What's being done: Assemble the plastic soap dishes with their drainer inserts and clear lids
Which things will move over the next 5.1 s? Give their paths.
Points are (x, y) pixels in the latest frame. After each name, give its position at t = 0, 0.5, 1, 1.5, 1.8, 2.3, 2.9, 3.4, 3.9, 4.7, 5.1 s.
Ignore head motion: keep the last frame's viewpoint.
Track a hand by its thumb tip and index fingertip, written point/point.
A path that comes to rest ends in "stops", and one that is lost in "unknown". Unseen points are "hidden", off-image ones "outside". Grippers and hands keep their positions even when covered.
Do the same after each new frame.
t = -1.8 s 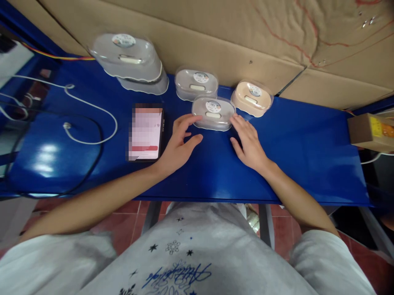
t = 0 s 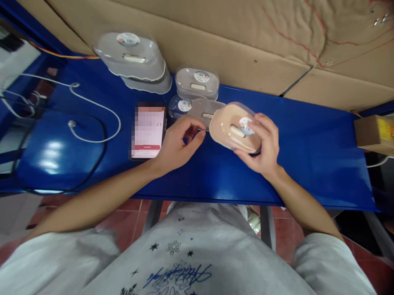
peach drainer insert: (235, 130) (253, 117) (250, 121) (249, 120) (249, 120) (249, 119) (247, 119) (246, 119) (246, 120) (259, 111) (271, 103)
clear lid with sticker: (239, 127) (256, 115) (251, 118) (250, 118) (250, 118) (250, 117) (248, 117) (248, 118) (247, 118) (263, 108) (280, 100)
grey soap dish with drainer: (206, 111) (206, 111) (219, 120) (222, 120) (223, 120) (221, 119) (217, 118) (215, 118) (213, 121) (232, 118) (228, 115)
clear lid with sticker: (186, 107) (197, 109) (211, 112) (213, 112) (213, 113) (212, 112) (210, 112) (209, 112) (209, 115) (230, 116) (242, 116)
left hand: (208, 130)/(205, 135) (205, 135)/(212, 115) (214, 127)/(224, 117) (219, 124)/(225, 109) (219, 127)/(225, 113) (217, 128)/(226, 113) (212, 130)/(213, 103) (211, 132)/(205, 101) (214, 132)/(205, 100) (237, 141)/(230, 102) (240, 141)/(248, 118)
right hand: (230, 156)/(237, 125) (244, 130)/(259, 111) (240, 131)/(252, 115) (242, 131)/(250, 115) (241, 131)/(249, 115) (241, 131)/(249, 115) (240, 133)/(247, 115) (240, 134)/(246, 115) (239, 133)/(247, 114) (259, 127)/(272, 99) (271, 118)/(287, 93)

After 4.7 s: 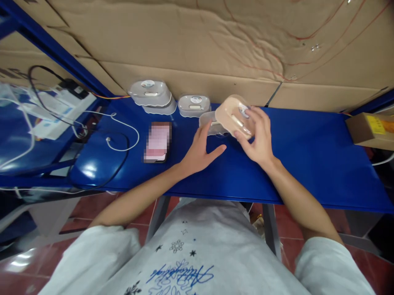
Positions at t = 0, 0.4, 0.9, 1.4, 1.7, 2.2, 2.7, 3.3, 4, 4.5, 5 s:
peach drainer insert: (235, 117) (246, 111) (251, 110) (241, 117) (241, 117) (241, 117) (241, 117) (218, 138) (225, 176) (221, 163) (214, 158)
clear lid with sticker: (238, 115) (252, 108) (257, 108) (245, 115) (245, 115) (244, 116) (244, 115) (221, 135) (222, 142) (221, 136) (220, 134)
grey soap dish with drainer: (213, 124) (214, 124) (215, 123) (217, 124) (219, 123) (220, 124) (220, 124) (223, 113) stops
clear lid with sticker: (219, 125) (228, 125) (223, 120) (217, 120) (218, 119) (220, 120) (219, 120) (223, 108) stops
left hand: (224, 143)/(215, 114) (230, 145)/(235, 125) (230, 136)/(228, 118) (210, 135)/(217, 119) (218, 133)/(215, 114) (219, 135)/(220, 114) (222, 135)/(219, 114) (214, 151)/(206, 120) (214, 197)/(225, 162) (216, 186)/(223, 153) (216, 180)/(217, 151)
right hand: (239, 130)/(247, 108) (250, 123)/(259, 103) (254, 119)/(262, 106) (240, 126)/(248, 112) (241, 125)/(248, 112) (241, 126)/(247, 112) (241, 125)/(248, 112) (222, 153)/(222, 129) (225, 155)/(219, 139) (227, 149)/(221, 136) (216, 183)/(208, 158)

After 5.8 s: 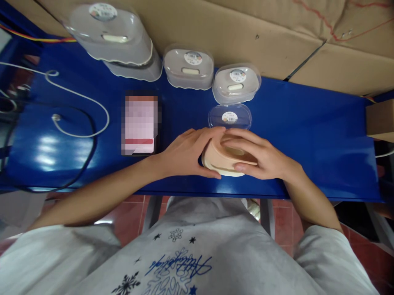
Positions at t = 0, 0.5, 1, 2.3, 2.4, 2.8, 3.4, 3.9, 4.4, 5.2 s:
peach drainer insert: (228, 152) (238, 151) (232, 150) (228, 142) (228, 142) (228, 142) (223, 142) (221, 149) (222, 155) (222, 157)
cream soap dish base: (224, 167) (230, 177) (222, 182) (207, 182) (205, 181) (220, 158) (188, 107) (190, 111) stops
left hand: (220, 179)/(225, 131) (213, 173)/(226, 156) (220, 196)/(212, 199) (209, 144)/(212, 144) (210, 143)/(212, 145) (197, 135)/(227, 128) (150, 78)/(189, 84) (153, 85)/(190, 88) (161, 87)/(193, 89) (167, 91)/(196, 92)
right hand: (233, 171)/(221, 146) (241, 172)/(229, 152) (231, 170)/(222, 147) (214, 195)/(215, 194) (214, 195)/(215, 195) (222, 184)/(220, 185) (229, 164)/(229, 143) (217, 171)/(208, 160) (218, 173)/(206, 163) (222, 177)/(208, 172)

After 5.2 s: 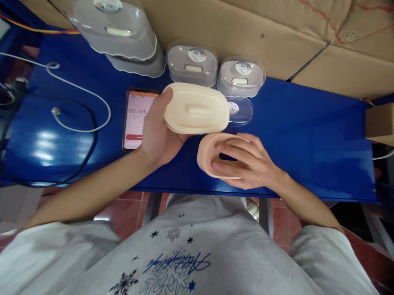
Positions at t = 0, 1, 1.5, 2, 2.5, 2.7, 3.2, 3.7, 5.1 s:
peach drainer insert: (225, 156) (229, 142) (229, 146) (223, 146) (217, 133) (199, 110) (197, 110) (200, 112) (220, 136)
cream soap dish base: (196, 109) (213, 147) (215, 150) (221, 150) (215, 137) (199, 113) (197, 113) (199, 114) (219, 138)
clear lid with sticker: (235, 110) (235, 110) (235, 110) (235, 110) (235, 110) (235, 110) (235, 124) (237, 130) (227, 135)
left hand: (171, 87)/(201, 90) (213, 118)/(229, 128) (216, 123)/(235, 134) (223, 143)/(234, 138) (202, 120)/(219, 119) (177, 96)/(195, 89) (180, 95)/(191, 91) (183, 98)/(193, 95) (209, 123)/(231, 127)
right hand: (223, 175)/(210, 170) (224, 168)/(219, 155) (223, 173)/(218, 162) (217, 169)/(209, 156) (223, 165)/(219, 149) (229, 150)/(233, 122) (226, 146)/(223, 130) (227, 144)/(233, 119) (221, 162)/(225, 130)

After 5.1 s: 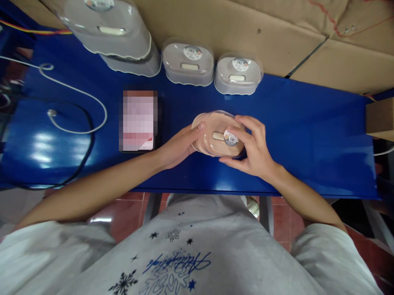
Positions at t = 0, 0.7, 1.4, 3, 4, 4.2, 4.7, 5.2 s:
peach drainer insert: (217, 134) (222, 132) (223, 132) (213, 126) (245, 107) (244, 108) (253, 107) (253, 107)
cream soap dish base: (216, 137) (222, 134) (222, 133) (212, 129) hidden hidden hidden hidden
clear lid with sticker: (223, 134) (225, 135) (226, 134) (216, 125) (246, 104) (245, 104) (254, 103) (254, 103)
grey drainer insert: (188, 65) (188, 65) (188, 65) (188, 65) (192, 71) (194, 79) (191, 82) (191, 82)
clear lid with sticker: (188, 57) (188, 57) (188, 57) (188, 57) (194, 63) (197, 71) (212, 121) (215, 130)
left hand: (205, 121)/(228, 125) (211, 144)/(216, 126) (212, 142)/(217, 122) unknown
right hand: (219, 161)/(222, 129) (235, 144)/(237, 108) (249, 136)/(237, 111) (224, 153)/(227, 114) (245, 135)/(229, 114) (236, 138)/(223, 123) (227, 143)/(216, 128) (221, 150)/(212, 142)

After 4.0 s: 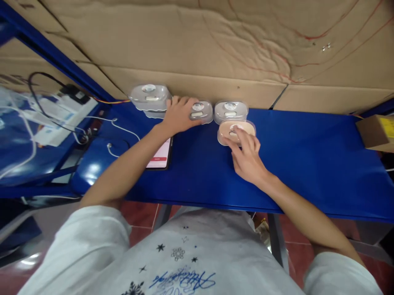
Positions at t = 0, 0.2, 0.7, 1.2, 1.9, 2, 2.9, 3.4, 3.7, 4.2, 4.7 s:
grey drainer insert: (197, 113) (198, 118) (196, 120) (196, 120) (199, 115) (199, 114) (213, 172) (209, 170) (210, 169) (210, 169) (215, 148)
clear lid with sticker: (197, 109) (199, 113) (208, 144) (210, 150) (209, 144) stops
cream soap dish base: hidden hidden hidden hidden (202, 125) (202, 125) (202, 125) (202, 125) (202, 125) (198, 120) (185, 158)
left hand: (206, 124)/(199, 104) (206, 128)/(199, 107) (212, 156)/(209, 137) (213, 164)/(211, 144) (203, 127)/(202, 104) (203, 128)/(203, 102) (216, 192)/(220, 170) (187, 166)/(189, 159) (185, 166)/(184, 155) (190, 132)/(193, 113) (174, 180)/(171, 155)
right hand: (238, 154)/(223, 139) (232, 157)/(220, 145) (223, 161)/(213, 150) (218, 167)/(212, 161) (219, 167)/(211, 158) (219, 167)/(211, 156) (227, 161)/(212, 152) (214, 187)/(206, 167) (217, 183)/(208, 169) (213, 181)/(208, 159) (219, 163)/(214, 143)

